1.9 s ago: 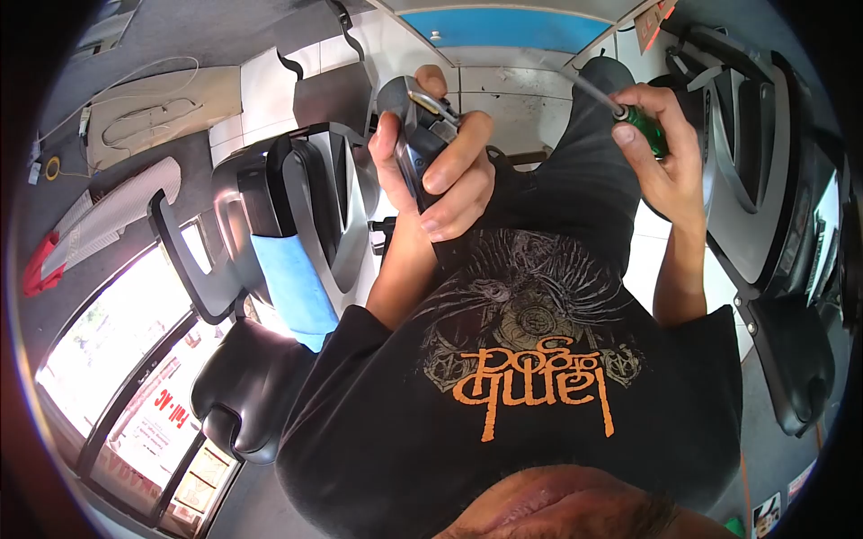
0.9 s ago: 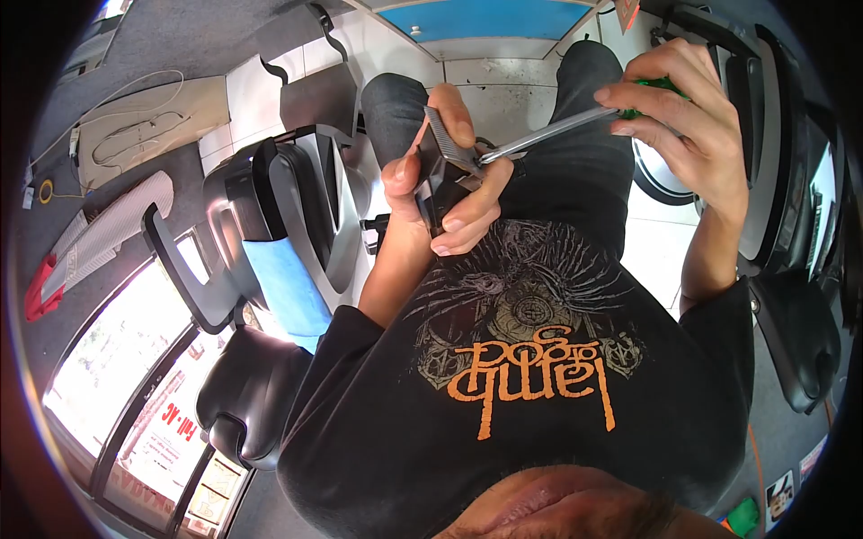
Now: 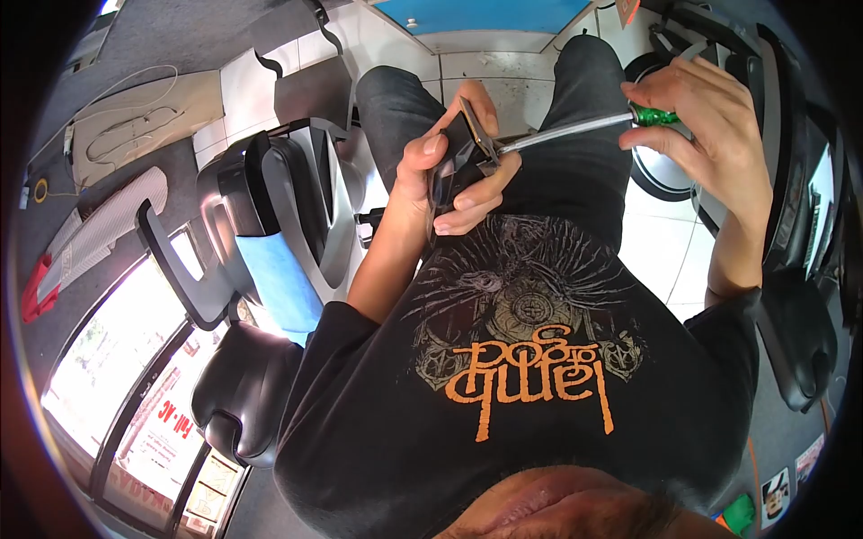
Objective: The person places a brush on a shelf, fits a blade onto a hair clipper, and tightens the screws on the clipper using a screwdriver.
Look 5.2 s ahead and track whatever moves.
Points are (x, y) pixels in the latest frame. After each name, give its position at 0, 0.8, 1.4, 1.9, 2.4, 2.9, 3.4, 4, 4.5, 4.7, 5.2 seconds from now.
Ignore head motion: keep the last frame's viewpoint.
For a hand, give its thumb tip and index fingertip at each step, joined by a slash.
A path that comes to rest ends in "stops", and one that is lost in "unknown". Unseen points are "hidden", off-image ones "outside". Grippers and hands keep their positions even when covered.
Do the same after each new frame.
black hair clipper: (458, 162) (439, 165) (447, 155) (451, 158) (454, 164) (454, 163) (462, 116) (530, 125) (535, 139) (533, 140) (527, 137)
green-handled screwdriver: (610, 120) (592, 103) (589, 97) (592, 112) (593, 123) (592, 120) (588, 98) (596, 114) (609, 126) (611, 128) (603, 124)
left hand: (418, 133)/(483, 124) (384, 150)/(449, 124) (397, 130)/(467, 112) (422, 112)/(484, 112) (431, 127)/(486, 123) (430, 126)/(485, 125) (415, 43)/(438, 40) (418, 39)/(520, 31) (422, 47)/(523, 42) (417, 50)/(514, 41) (413, 52)/(508, 36)
right hand: (632, 144)/(650, 98) (611, 130)/(617, 90) (607, 120)/(610, 89) (614, 130)/(626, 102) (607, 139)/(618, 107) (607, 139)/(626, 120) (538, 127)/(563, 129) (538, 160)/(503, 123) (549, 160)/(505, 135) (555, 147)/(496, 133) (539, 147)/(493, 131)

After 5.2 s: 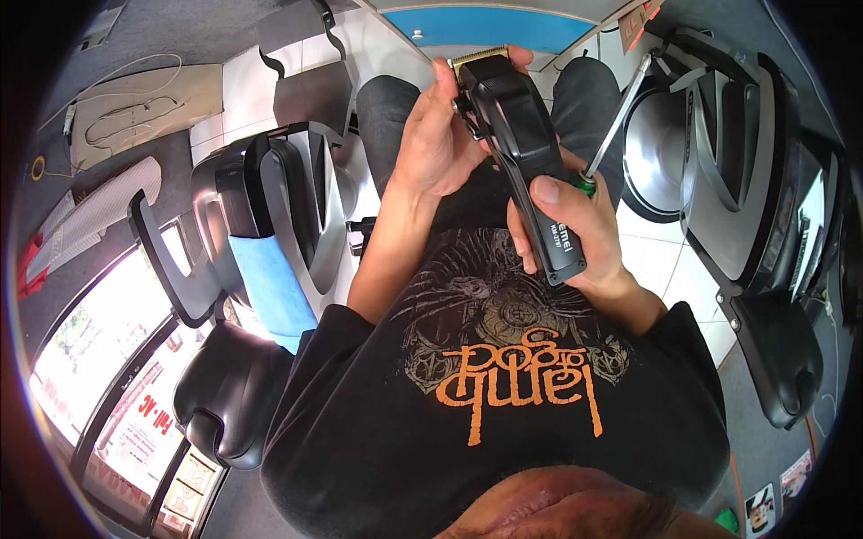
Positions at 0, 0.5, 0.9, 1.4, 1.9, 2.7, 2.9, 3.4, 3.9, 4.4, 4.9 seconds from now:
black hair clipper: (527, 159) (525, 156) (522, 155) (527, 133) (524, 129) (508, 171) (508, 173) (517, 185) (529, 183) (522, 189) (522, 178)
green-handled screwdriver: (601, 151) (602, 160) (593, 165) (590, 139) (581, 139) (600, 185) (601, 185) (608, 199) (612, 195) (608, 204) (604, 190)
left hand: (423, 68)/(515, 58) (487, 160)/(496, 29) (470, 165)/(501, 31) (485, 121)/(534, 68) (480, 115)/(528, 62) (368, 76)/(518, 62) (366, 85)/(506, 76) (397, 96)/(515, 69) (406, 101)/(519, 76) (410, 114)/(522, 101) (416, 85)/(520, 80)
right hand: (539, 171)/(494, 151) (522, 191)/(504, 155) (511, 204)/(503, 157) (522, 159)/(510, 140) (534, 176)/(506, 122) (530, 247)/(490, 168) (525, 256)/(487, 173) (531, 267)/(500, 176) (556, 263)/(501, 192) (545, 275)/(502, 199) (523, 251)/(497, 181)

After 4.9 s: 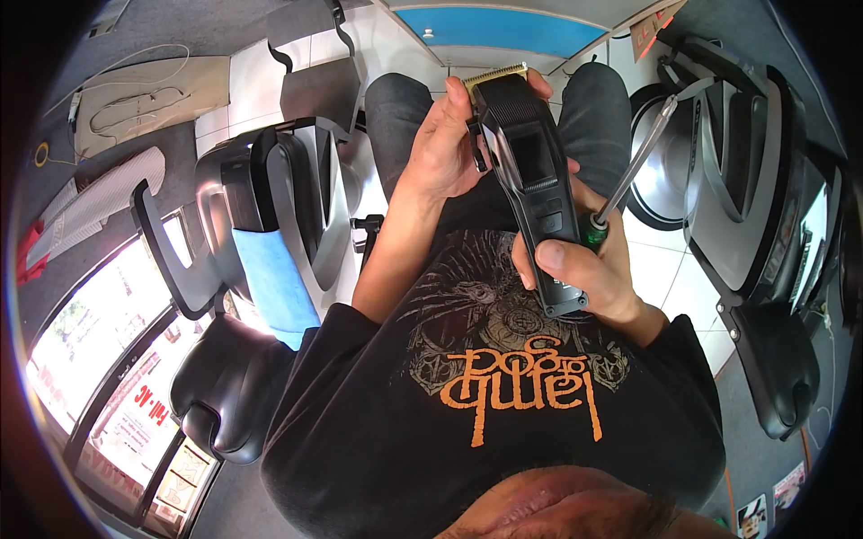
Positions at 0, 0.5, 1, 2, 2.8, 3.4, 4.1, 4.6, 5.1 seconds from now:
black hair clipper: (534, 182) (531, 181) (529, 177) (450, 144) (460, 139) (462, 142) (483, 115) (513, 115) (524, 148)
green-handled screwdriver: (615, 198) (612, 194) (610, 189) (566, 140) (565, 142) (567, 152) (605, 115) (561, 126) (581, 157)
left hand: (432, 84)/(534, 84) (434, 82)/(532, 91) (433, 75)/(534, 84) (454, 117)/(479, 102) (489, 149)/(490, 126) (497, 169)/(495, 134) (521, 129)/(490, 85) (526, 89)/(491, 66) (444, 53)/(525, 54)
right hand: (533, 256)/(509, 185) (535, 253)/(508, 182) (529, 244)/(510, 174) (579, 168)/(585, 138) (588, 162)/(580, 141) (591, 171)/(578, 148) (595, 135)/(603, 115) (525, 151)/(549, 115) (530, 196)/(542, 127)

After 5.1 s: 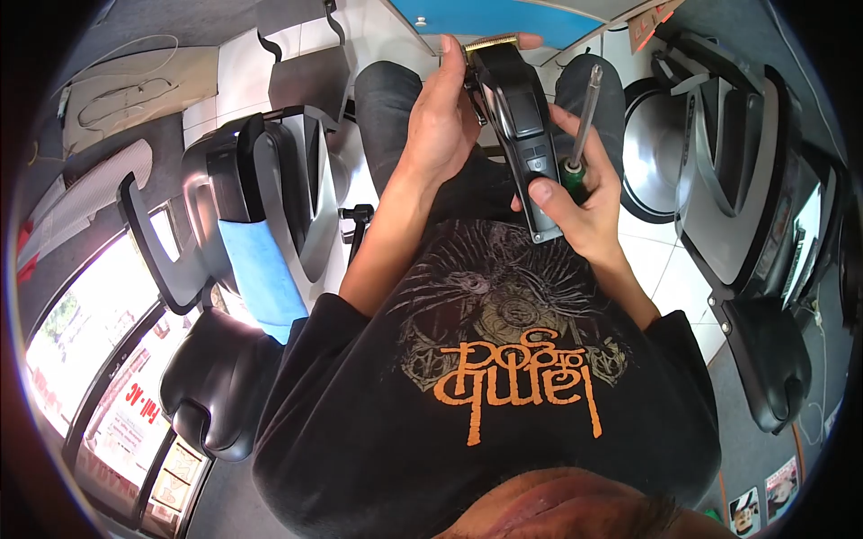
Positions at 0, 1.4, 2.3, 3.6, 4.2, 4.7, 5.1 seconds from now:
black hair clipper: (520, 135) (492, 126) (467, 136) (492, 167) (505, 105) (523, 137) (516, 150)
green-handled screwdriver: (580, 146) (493, 166) (573, 125) (555, 201) (552, 122) (572, 142) (573, 147)
left hand: (441, 36)/(523, 41) (449, 60)/(503, 68) (475, 107)/(507, 93) (516, 187)/(509, 164) (486, 54)/(503, 63) (409, 50)/(529, 39) (412, 64)/(512, 68)
right hand: (527, 184)/(539, 114) (497, 184)/(514, 111) (592, 146)/(588, 121) (560, 202)/(557, 222) (506, 149)/(532, 141) (575, 162)/(517, 136) (549, 183)/(514, 142)

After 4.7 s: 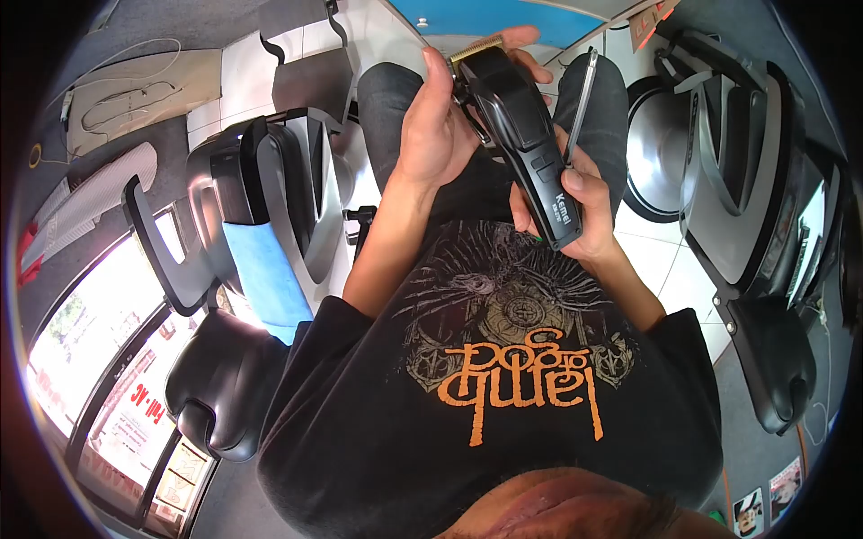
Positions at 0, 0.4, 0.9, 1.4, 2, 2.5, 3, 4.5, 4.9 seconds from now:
black hair clipper: (523, 137) (516, 151) (529, 156) (530, 147) (513, 143) (501, 163) (522, 184) (539, 200) (542, 199)
green-handled screwdriver: (573, 141) (573, 147) (581, 155) (585, 146) (565, 146) (611, 99) (596, 95) (577, 79) (585, 80)
left hand: (407, 52)/(528, 39) (410, 66)/(512, 68) (443, 54)/(531, 70) (446, 107)/(532, 50) (436, 121)/(513, 52) (486, 80)/(532, 143) (527, 94)/(569, 165) (547, 132)/(548, 115) (556, 135)/(560, 122)
right hand: (575, 161)/(518, 136) (549, 184)/(515, 142) (560, 178)/(522, 151) (550, 167)/(524, 136) (519, 174)/(513, 136) (581, 91)/(554, 74) (599, 149)/(532, 103) (608, 121)/(505, 92) (616, 128)/(509, 88)

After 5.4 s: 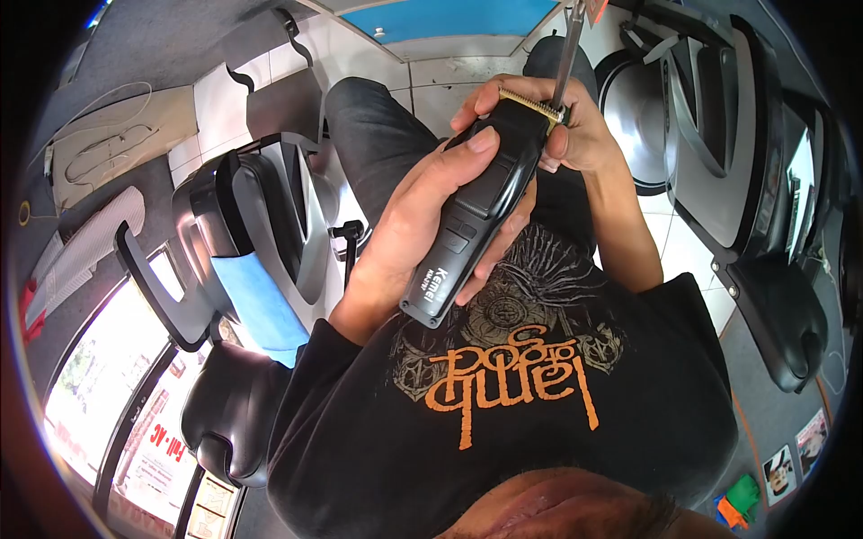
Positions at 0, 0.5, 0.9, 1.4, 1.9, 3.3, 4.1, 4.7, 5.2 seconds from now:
black hair clipper: (485, 202) (486, 189) (432, 134) (452, 139) (445, 161) (453, 157) (461, 155) (455, 120) (389, 133)
green-handled screwdriver: (561, 84) (555, 76) (520, 117) (539, 150) (518, 144) (516, 135) (518, 133) (519, 124) (506, 127)
left hand: (475, 118)/(540, 166) (474, 112)/(525, 127) (384, 87)/(410, 75) (326, 84)/(436, 45) (313, 124)/(429, 90) (326, 90)/(451, 80) (346, 81)/(452, 73) (363, 77)/(434, 55) (349, 105)/(412, 64)
right hand: (569, 146)/(477, 112) (560, 119)/(472, 85) (500, 148)/(475, 144) (501, 212)/(460, 162) (489, 188)/(447, 129) (465, 178)/(455, 116) (476, 156)/(459, 111) (457, 159)/(483, 78) (522, 131)/(511, 112)

